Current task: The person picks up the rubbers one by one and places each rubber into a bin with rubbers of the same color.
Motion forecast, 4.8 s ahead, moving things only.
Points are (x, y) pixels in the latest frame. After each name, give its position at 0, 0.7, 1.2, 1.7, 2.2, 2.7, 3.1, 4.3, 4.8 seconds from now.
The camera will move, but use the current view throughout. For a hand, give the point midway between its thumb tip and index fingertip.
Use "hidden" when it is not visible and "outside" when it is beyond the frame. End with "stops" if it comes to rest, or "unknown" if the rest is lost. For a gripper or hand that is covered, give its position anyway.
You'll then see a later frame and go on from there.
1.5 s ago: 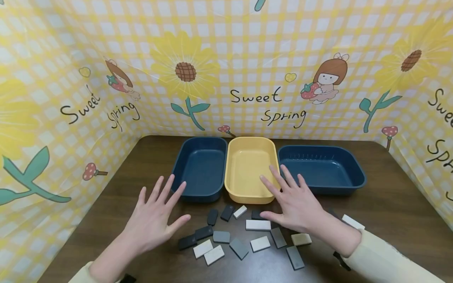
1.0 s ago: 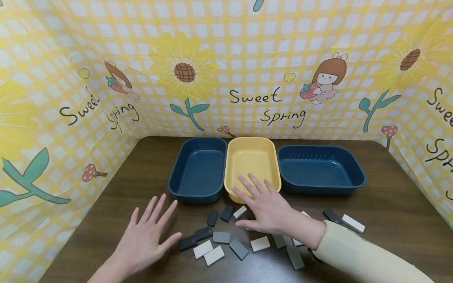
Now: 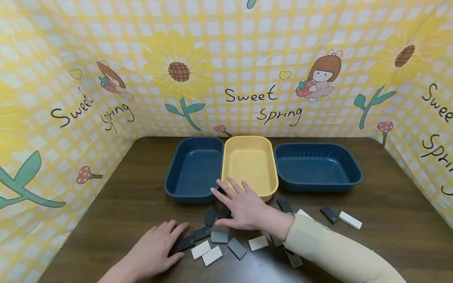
black rubber: (185, 244) (184, 242) (165, 230) (149, 209) (161, 182) (184, 153) (196, 157) hidden hidden
left hand: (182, 237) (178, 241) (160, 229) (144, 210) (155, 183) (177, 155) (188, 155) unknown

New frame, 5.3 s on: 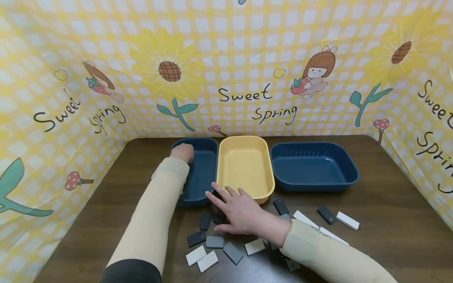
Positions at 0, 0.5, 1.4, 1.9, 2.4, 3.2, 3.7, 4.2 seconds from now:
black rubber: (196, 238) (196, 238) (196, 238) (196, 238) (197, 238) (186, 235) (184, 208) (190, 173)
left hand: (183, 155) (172, 148) (171, 216) (189, 239) (190, 240) (180, 235) (177, 209) (182, 175)

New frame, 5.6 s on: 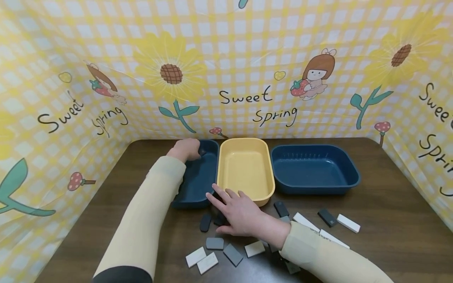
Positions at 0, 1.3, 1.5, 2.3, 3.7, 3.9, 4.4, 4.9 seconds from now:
black rubber: (201, 151) (200, 160) stops
left hand: (191, 155) (193, 159) (194, 159) (184, 158) (193, 222) (204, 235) (210, 242) (210, 241)

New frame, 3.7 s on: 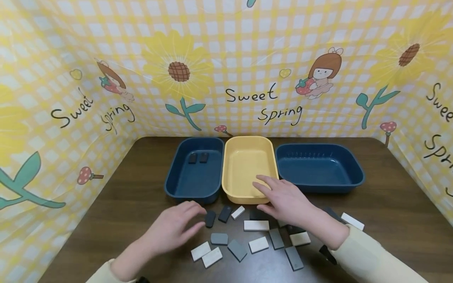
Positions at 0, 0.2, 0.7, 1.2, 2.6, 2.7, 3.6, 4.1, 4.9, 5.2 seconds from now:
gray rounded rubber: (219, 238) (219, 238) (220, 238) (221, 238) (227, 178) (228, 174) (240, 156) (243, 161) hidden hidden
left hand: (199, 217) (209, 230) (215, 237) (215, 237) (223, 179) (223, 175) (233, 157) (233, 162) (230, 160) (230, 159)
right hand: (247, 195) (255, 196) (261, 198) stops

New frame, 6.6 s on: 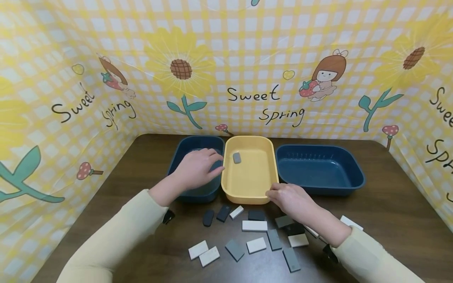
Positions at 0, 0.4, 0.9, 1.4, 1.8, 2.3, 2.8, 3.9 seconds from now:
gray rectangular rubber: (235, 250) (235, 250) (235, 250) (239, 252) (237, 249) (236, 241) (233, 200) (251, 151)
left hand: (217, 165) (215, 191) (231, 243) (234, 252) (233, 247) (231, 239) (230, 200) (244, 153)

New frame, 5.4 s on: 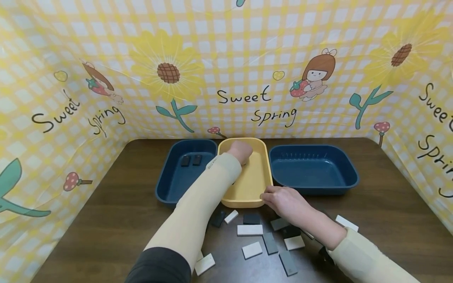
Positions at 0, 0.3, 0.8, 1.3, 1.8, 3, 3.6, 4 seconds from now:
left hand: (235, 156) (234, 156) (236, 157) (230, 166) (199, 173) (198, 228) stops

